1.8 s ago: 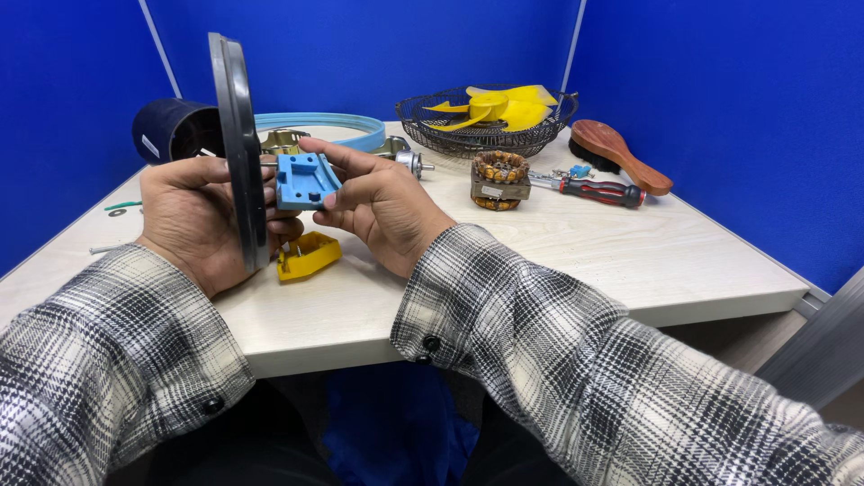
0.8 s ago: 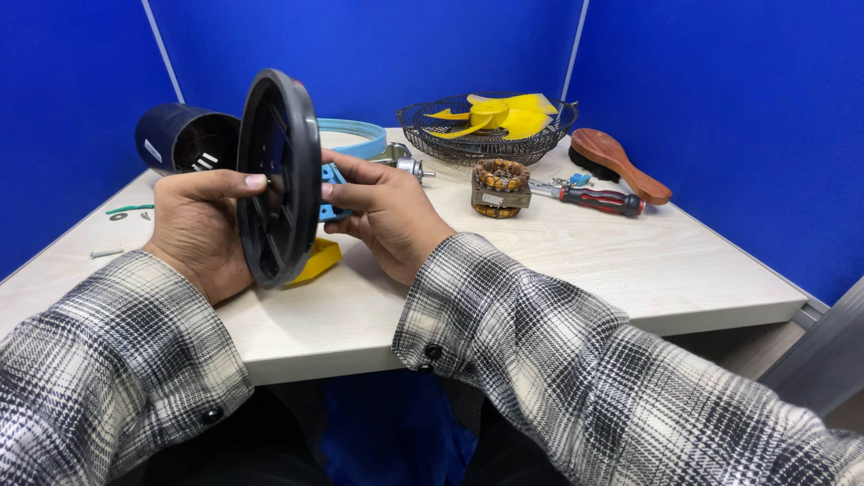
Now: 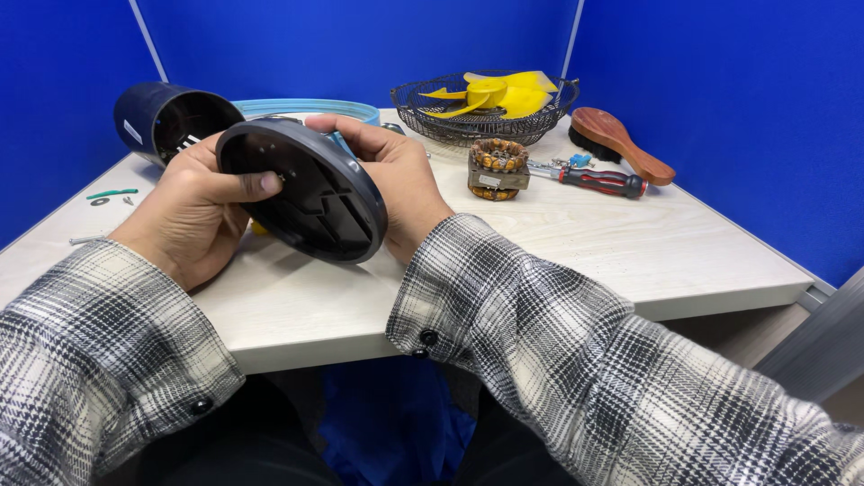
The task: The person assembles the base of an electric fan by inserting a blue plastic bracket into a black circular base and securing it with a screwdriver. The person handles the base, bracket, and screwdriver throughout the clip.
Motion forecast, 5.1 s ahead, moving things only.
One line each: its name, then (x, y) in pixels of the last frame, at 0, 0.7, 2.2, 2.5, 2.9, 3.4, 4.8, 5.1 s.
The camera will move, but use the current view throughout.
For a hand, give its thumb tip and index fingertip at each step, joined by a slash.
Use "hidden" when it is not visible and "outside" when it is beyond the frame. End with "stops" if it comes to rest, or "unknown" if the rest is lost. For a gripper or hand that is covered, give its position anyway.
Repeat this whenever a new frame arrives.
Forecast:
black circular fan base: (301, 189) (283, 193) (294, 195) (295, 190) (295, 189) (290, 189) (296, 182) (299, 183)
blue plastic bracket: (321, 168) (318, 161) (332, 135) (335, 137) (337, 141) (336, 139) (345, 133) (348, 136)
silver screw: hidden (283, 163) (297, 163) (299, 163) (303, 161) (299, 159) (309, 152) (311, 157)
left hand: (281, 175)/(278, 152) (267, 153)/(278, 150) (270, 159)/(287, 161) (275, 155)/(276, 145) (277, 155)/(280, 148) (278, 158)/(289, 153) (283, 158)/(290, 154) (293, 155)/(295, 156)
right hand: (316, 165)/(308, 121) (319, 161)/(308, 127) (331, 127)/(322, 97) (339, 128)/(325, 103) (341, 130)/(328, 109) (341, 131)/(330, 106) (345, 127)/(341, 103) (348, 126)/(342, 102)

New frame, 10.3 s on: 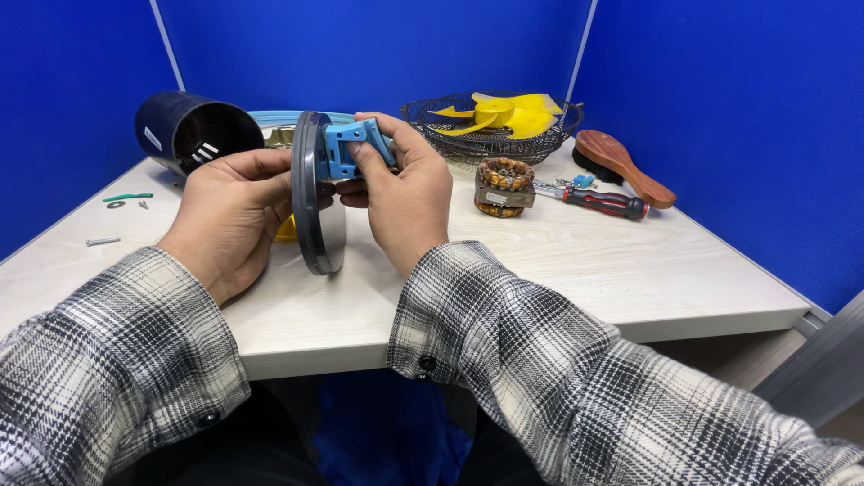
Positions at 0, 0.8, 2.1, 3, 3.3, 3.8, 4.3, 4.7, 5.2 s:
black circular fan base: (319, 193) (318, 193) (309, 194) (327, 192) (333, 201) (340, 205) (345, 209) (344, 215) (327, 206)
left hand: (299, 166)/(314, 159) (298, 161)/(310, 161) (298, 166)/(300, 150) (329, 184)/(321, 154) (338, 205)/(303, 148) (339, 191)/(303, 156) (327, 191)/(306, 158) (326, 201)/(326, 167) (309, 190)/(308, 167)
right hand: (355, 142)/(355, 118) (357, 144)/(356, 118) (345, 141)/(346, 106) (362, 150)/(345, 150) (370, 174)/(334, 177) (374, 166)/(337, 181) (379, 163)/(340, 185) (382, 161)/(342, 189) (378, 135)/(351, 163)

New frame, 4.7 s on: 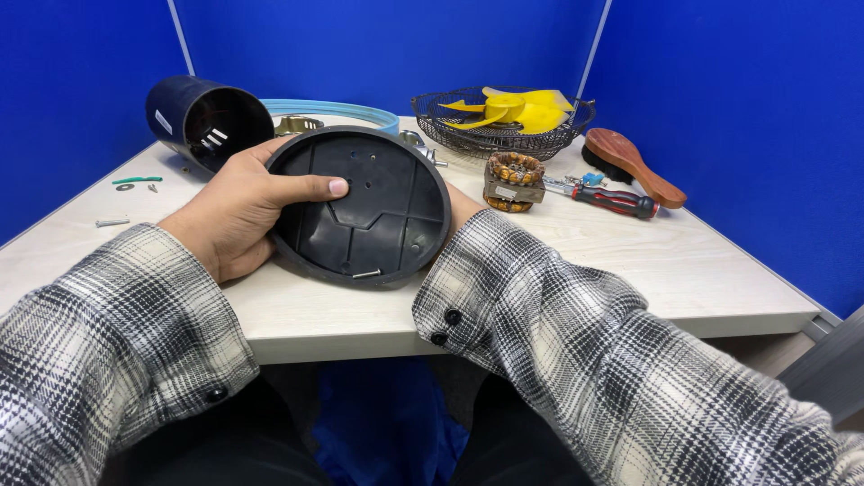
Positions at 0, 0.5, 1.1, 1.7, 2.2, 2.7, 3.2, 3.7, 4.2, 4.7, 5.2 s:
black circular fan base: (358, 205) (340, 195) (329, 192) (337, 204) (322, 213) (323, 213) (324, 199) (315, 206) stops
silver screw: (366, 274) (366, 274) (366, 274) (366, 274) (366, 274) (366, 274) (361, 237) (356, 200) (351, 163) (348, 163) (343, 168)
left hand: (341, 190)/(340, 156) (324, 179)/(322, 155) (273, 153)/(309, 173) (307, 166)/(326, 176) (289, 177)/(305, 188) (293, 181)/(314, 174) (285, 172)/(305, 170) (285, 148)/(315, 159) (301, 164)/(322, 175) (287, 168)/(319, 174) (288, 162)/(319, 172)
right hand: (396, 152)/(354, 179) (394, 125)/(365, 153) (381, 156)/(369, 171) (376, 164)/(371, 167) (359, 178)/(409, 163) (372, 187)/(394, 197) (376, 229)/(391, 234) (337, 176)/(338, 171) (341, 165)/(346, 167) (341, 177)/(345, 171) (338, 177)/(341, 173)

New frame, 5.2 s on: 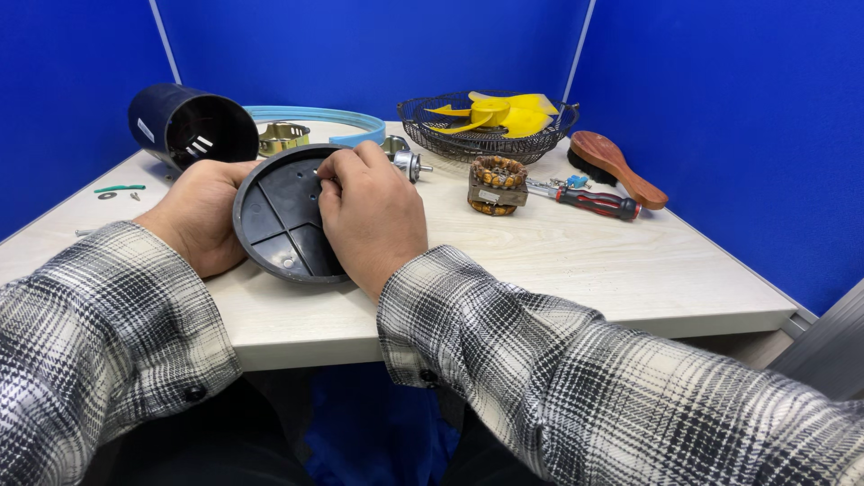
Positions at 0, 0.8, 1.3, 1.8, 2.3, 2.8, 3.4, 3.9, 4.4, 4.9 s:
black circular fan base: (308, 213) (306, 214) (304, 215) (306, 215) (308, 212) (305, 212) (304, 213) (301, 189) (310, 205) (307, 211)
silver screw: (316, 173) (316, 173) hidden hidden hidden hidden hidden (314, 173) (320, 185) (313, 194)
left hand: (276, 167)/(308, 177) (270, 168)/(301, 183) (254, 141)/(307, 179) (287, 165)/(312, 182) (280, 159)/(313, 166) (277, 167)/(309, 180) (272, 167)/(303, 180) (263, 169)/(288, 183) (264, 172)/(292, 184) (265, 164)/(305, 177)
right hand: (325, 182)/(328, 177) (323, 181)/(326, 177) (323, 184)/(326, 179) (326, 183)/(329, 181) (326, 182)/(331, 180) (326, 182)/(331, 178) (325, 186)/(327, 180) (320, 186)/(323, 180) (322, 189)/(324, 173) (317, 198)/(320, 191)

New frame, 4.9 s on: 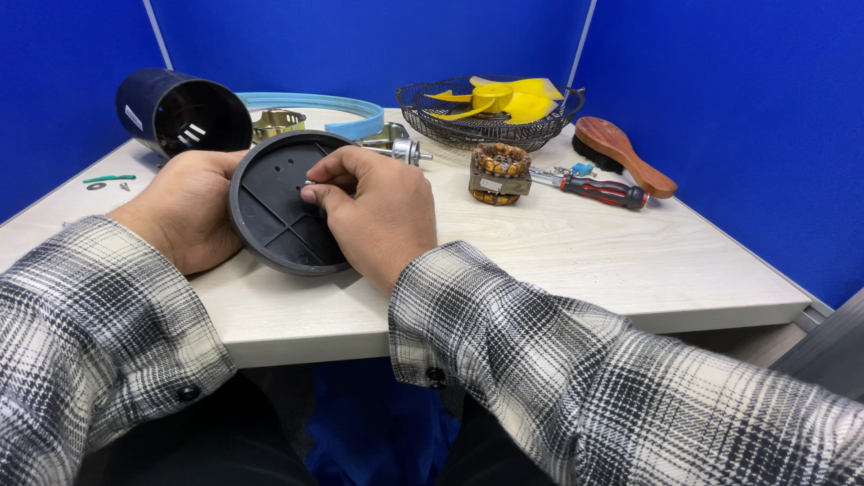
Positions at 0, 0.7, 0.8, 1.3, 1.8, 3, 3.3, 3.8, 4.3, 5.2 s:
black circular fan base: (302, 203) (307, 196) (307, 196) (310, 193) (316, 192) (314, 193) (314, 193) (320, 186) (353, 161) (374, 166)
silver screw: (306, 185) (302, 186) hidden hidden hidden hidden hidden hidden hidden (356, 144)
left hand: (258, 153)/(300, 167) (263, 156)/(292, 164) (260, 161)/(290, 167) (254, 168)/(298, 167) (281, 177)/(306, 184) (279, 183)/(300, 184) (284, 184)/(305, 185) (295, 182)/(312, 179) (330, 121)/(337, 113) (320, 105)/(336, 115)
right hand: (312, 189)/(315, 181) (298, 201)/(311, 194) (300, 203)/(310, 194) (301, 203)/(314, 197) (305, 200)/(317, 197) (315, 174)/(322, 174) (313, 177)/(321, 174) (327, 174)/(328, 174) (358, 136)/(354, 137) (376, 145)/(368, 143)

